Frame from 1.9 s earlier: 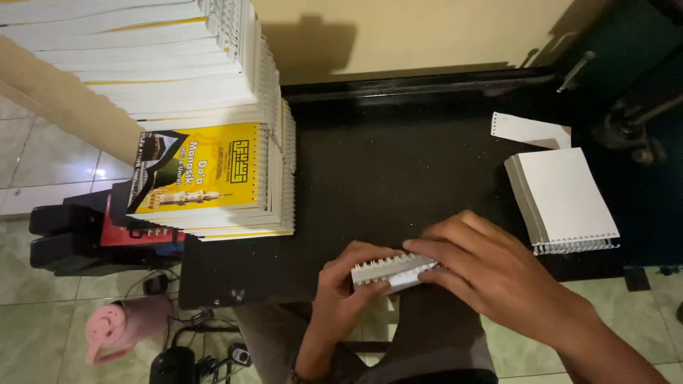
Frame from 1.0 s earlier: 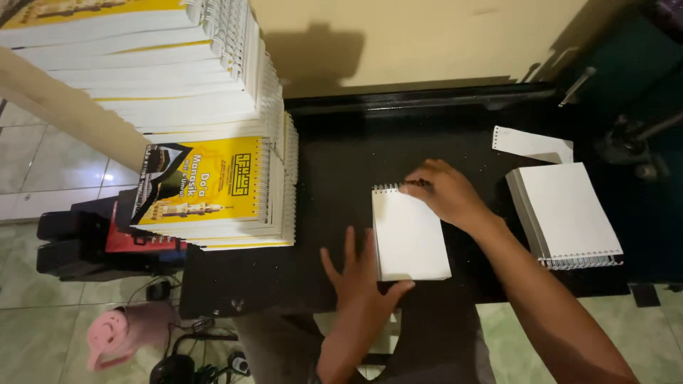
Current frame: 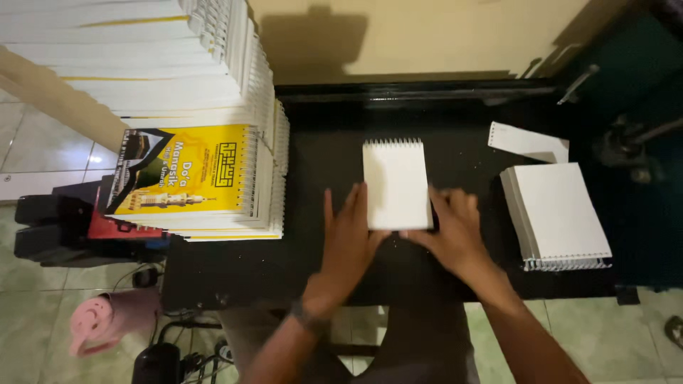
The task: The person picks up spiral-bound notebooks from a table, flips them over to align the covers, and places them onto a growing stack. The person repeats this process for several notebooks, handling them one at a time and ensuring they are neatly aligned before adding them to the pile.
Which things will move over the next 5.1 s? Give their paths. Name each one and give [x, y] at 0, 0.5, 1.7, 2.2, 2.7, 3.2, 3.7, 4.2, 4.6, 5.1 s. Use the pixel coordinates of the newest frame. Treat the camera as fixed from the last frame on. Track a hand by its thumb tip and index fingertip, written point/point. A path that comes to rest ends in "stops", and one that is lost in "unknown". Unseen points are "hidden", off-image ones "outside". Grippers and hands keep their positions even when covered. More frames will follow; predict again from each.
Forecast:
spiral notebook with yellow cover: [397, 186] [395, 139] [397, 141] [397, 139] [396, 141] [396, 141] [397, 141] [397, 142] [392, 174] [414, 190]
left hand: [388, 231]/[365, 184] [391, 177]/[356, 134] [389, 175]/[361, 134] [389, 177]/[361, 134] [390, 176]/[365, 136] [388, 177]/[362, 138] [387, 179]/[361, 140] [393, 181]/[364, 139] [377, 166]/[359, 156] [396, 188]/[390, 176]
right hand: [401, 234]/[424, 186] [401, 188]/[425, 146] [405, 180]/[426, 144] [405, 180]/[426, 144] [406, 180]/[426, 146] [405, 181]/[426, 145] [406, 182]/[426, 145] [406, 180]/[426, 147] [411, 165]/[419, 152] [449, 181]/[443, 163]

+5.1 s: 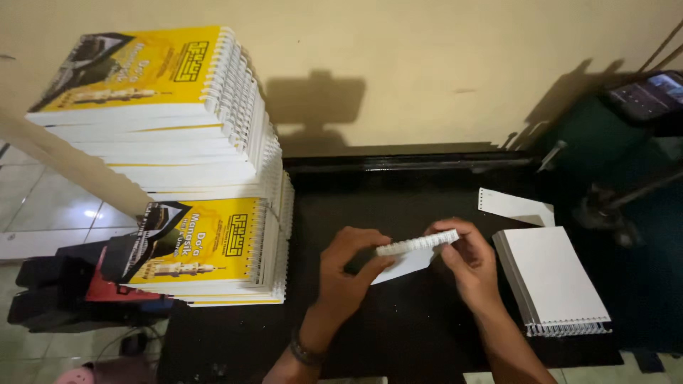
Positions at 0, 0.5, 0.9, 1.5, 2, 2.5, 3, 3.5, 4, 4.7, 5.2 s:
spiral notebook with yellow cover: [410, 256] [414, 259] [403, 249] [404, 232] [378, 218] [386, 230] [389, 228] [390, 236] [387, 236] [392, 236] [397, 236]
left hand: [393, 255]/[387, 244] [387, 252]/[392, 245] [370, 237]/[378, 219] [395, 247]/[396, 236] [361, 230]/[343, 204] [351, 238]/[344, 207] [366, 233]/[355, 206] [377, 238]/[361, 222] [370, 235]/[361, 232] [365, 234]/[356, 220] [367, 237]/[358, 220]
right hand: [442, 247]/[436, 229] [440, 250]/[437, 235] [415, 244]/[418, 230] [401, 254]/[434, 196] [511, 211]/[491, 197] [425, 237]/[431, 214] [426, 233]/[430, 220] [422, 238]/[427, 228] [432, 235]/[432, 220] stops

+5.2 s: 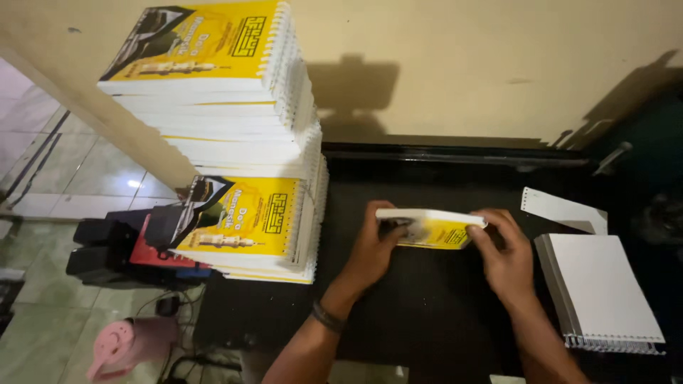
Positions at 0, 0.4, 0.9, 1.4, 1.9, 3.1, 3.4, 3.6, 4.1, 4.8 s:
spiral notebook with yellow cover: [430, 228] [437, 230] [226, 210] [229, 208] [228, 210] [229, 216] stops
white spiral notebook: [604, 286] [604, 286] [604, 286] [604, 286] [604, 286] [604, 286] [604, 286] [598, 290] [663, 297] [387, 350]
left hand: [403, 226]/[395, 209] [375, 258]/[382, 242] [145, 244]/[133, 212] [147, 223]/[147, 205] [185, 248]/[158, 220] [346, 323]/[351, 308] [377, 318]/[381, 298] [373, 319]/[377, 298] [368, 320]/[376, 302] outside/[379, 357]
right hand: [470, 229]/[472, 216] [469, 245]/[469, 233] [286, 238]/[284, 211] [273, 227]/[276, 206] [276, 255]/[274, 211] [534, 340]/[527, 323] [632, 379]/[637, 356] [613, 362]/[620, 344] outside [423, 381]/[402, 355]

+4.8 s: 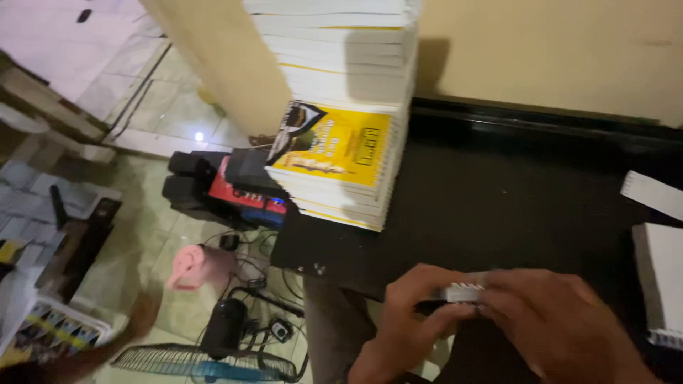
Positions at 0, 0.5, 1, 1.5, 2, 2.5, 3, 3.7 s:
white spiral notebook: [461, 293] [485, 300] [480, 301] [486, 297] [480, 294] [480, 288] [486, 255] [489, 255]
left hand: [470, 305]/[468, 284] [479, 317]/[482, 286] [479, 327]/[486, 276] [481, 324]/[482, 277] [458, 303]/[459, 279] [449, 291]/[448, 271] [465, 216]/[454, 214] [474, 210]/[478, 201]
right hand: [496, 326]/[478, 299] [521, 315]/[512, 287] [523, 309]/[517, 295] [525, 316]/[513, 283] [513, 308]/[508, 267] [511, 298]/[508, 266] [517, 227]/[515, 211] [521, 229]/[521, 216]

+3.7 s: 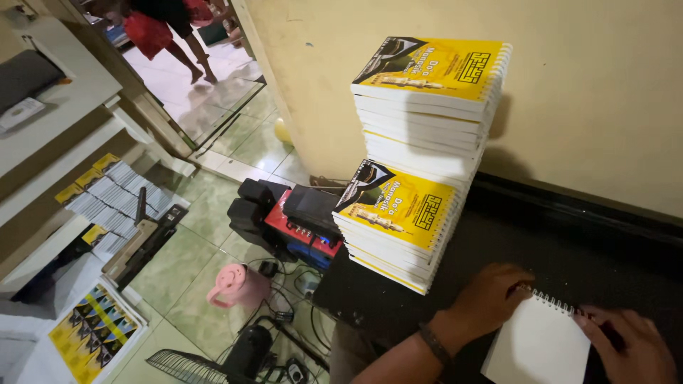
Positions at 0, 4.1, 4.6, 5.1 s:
white spiral notebook: [541, 343] [533, 324] [533, 324] [538, 303]
left hand: [528, 290]/[533, 282] [472, 348]/[479, 323] [484, 349]/[490, 319] [517, 339]/[507, 325]

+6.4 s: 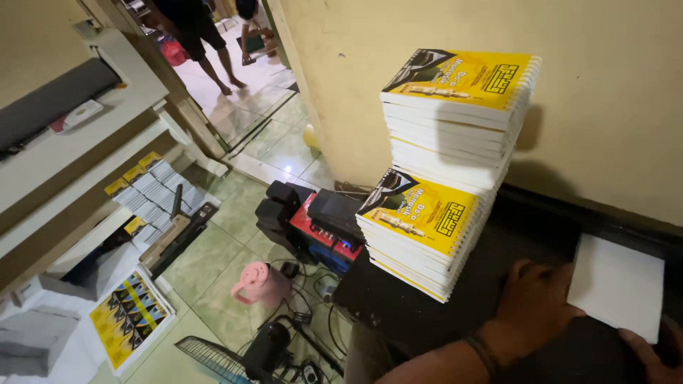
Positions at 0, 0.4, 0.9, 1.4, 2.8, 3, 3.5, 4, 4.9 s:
left hand: [580, 316]/[571, 276] [598, 278]/[580, 268] [609, 274]/[600, 245] [602, 264]/[596, 241] [589, 261]/[592, 243] [588, 262]/[591, 244] [587, 262]/[591, 243] [588, 262]/[592, 242] [593, 265]/[593, 247]
right hand: [624, 328]/[643, 313] [606, 331]/[640, 304] [614, 328]/[642, 305] [612, 325]/[647, 309] [615, 325]/[652, 306] [614, 325]/[640, 302] [614, 326]/[650, 309] [615, 325]/[656, 306] [618, 328]/[644, 303]

